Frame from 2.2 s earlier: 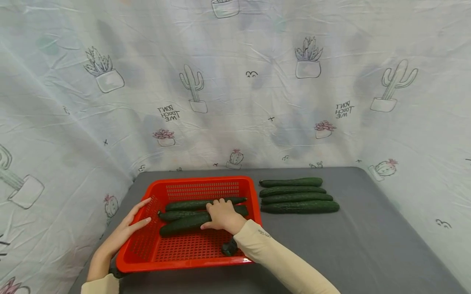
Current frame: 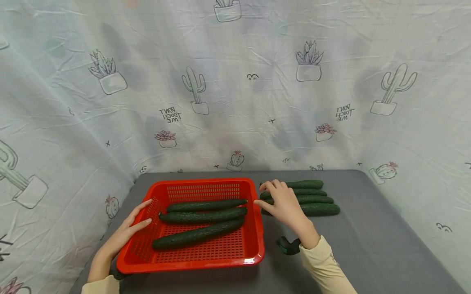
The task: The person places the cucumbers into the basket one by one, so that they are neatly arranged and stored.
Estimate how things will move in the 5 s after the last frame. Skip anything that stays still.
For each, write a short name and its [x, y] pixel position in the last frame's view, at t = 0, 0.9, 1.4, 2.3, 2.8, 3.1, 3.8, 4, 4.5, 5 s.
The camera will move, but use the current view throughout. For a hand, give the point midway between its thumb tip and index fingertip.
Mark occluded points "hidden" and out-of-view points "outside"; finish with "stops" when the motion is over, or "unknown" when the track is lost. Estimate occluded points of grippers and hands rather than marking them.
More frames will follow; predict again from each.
long bumpy green cucumber: [304, 209] [304, 209] [304, 209] [301, 210] [300, 204] [299, 202] [303, 194] [300, 194] [284, 200] [262, 213]
right hand: [256, 199] [292, 209] [299, 212] [301, 212] [302, 207] [300, 204] [299, 195] [297, 197] [280, 203] [256, 213]

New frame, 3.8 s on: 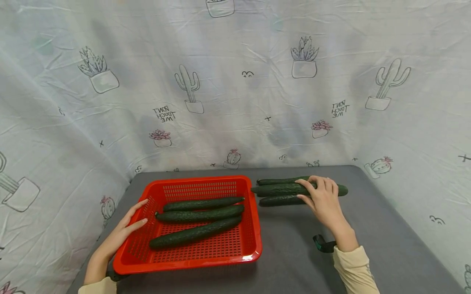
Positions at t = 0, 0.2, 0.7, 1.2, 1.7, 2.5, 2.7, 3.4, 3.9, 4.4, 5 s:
long bumpy green cucumber: [300, 189] [296, 190] [281, 196] [259, 209] [231, 216] [203, 232] [200, 232] [198, 235] [198, 236] [196, 252] [196, 252]
right hand: [296, 191] [293, 193] [276, 199] [253, 210] [227, 219] [195, 233] [192, 234] [191, 239] [193, 241] [197, 235] [213, 228]

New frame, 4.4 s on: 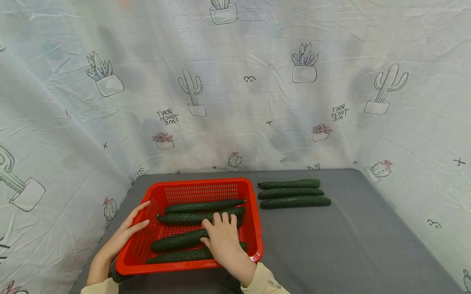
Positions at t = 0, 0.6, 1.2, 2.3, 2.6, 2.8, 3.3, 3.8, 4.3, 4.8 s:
right hand: [199, 236] [215, 230] [244, 216] [289, 203] [294, 203] [293, 203] [292, 203] [289, 207] [285, 205] [290, 199]

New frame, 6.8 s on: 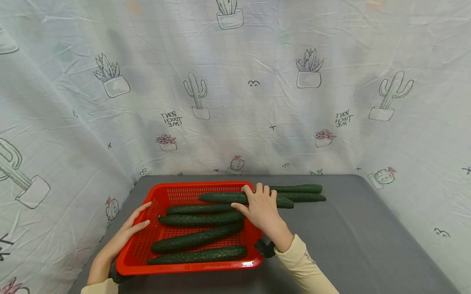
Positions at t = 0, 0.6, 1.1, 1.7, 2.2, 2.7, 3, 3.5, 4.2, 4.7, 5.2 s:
straight dark green cucumber: [247, 199] [219, 202] [205, 205] [205, 207] stops
right hand: [235, 200] [208, 203] [193, 205] [195, 207] [198, 208] [199, 199] [201, 194] [208, 197] [238, 187] [257, 184] [268, 195]

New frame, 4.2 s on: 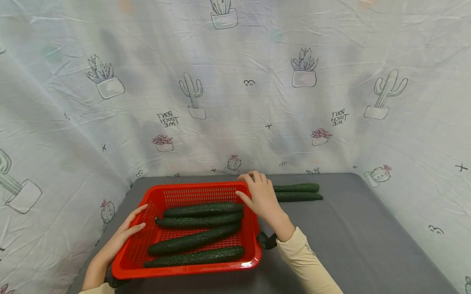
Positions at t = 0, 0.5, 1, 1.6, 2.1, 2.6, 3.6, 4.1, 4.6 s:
tapered green cucumber: [290, 196] [290, 196] [290, 196] [290, 196] [289, 198] [290, 198] [296, 194] [294, 185] [280, 184]
right hand: [235, 187] [253, 184] [265, 195] [274, 199] [275, 199] [276, 199] [277, 193] [273, 183] [258, 183]

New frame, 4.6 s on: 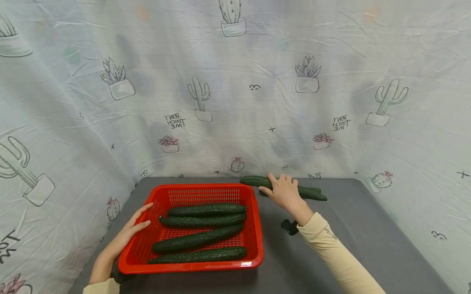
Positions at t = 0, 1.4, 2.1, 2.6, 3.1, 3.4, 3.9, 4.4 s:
tapered green cucumber: [283, 185] [225, 199] [207, 212] [207, 214] [208, 221] [208, 225] stops
right hand: [261, 184] [204, 202] [186, 213] [189, 215] [192, 224] [191, 223] [191, 219] [200, 211]

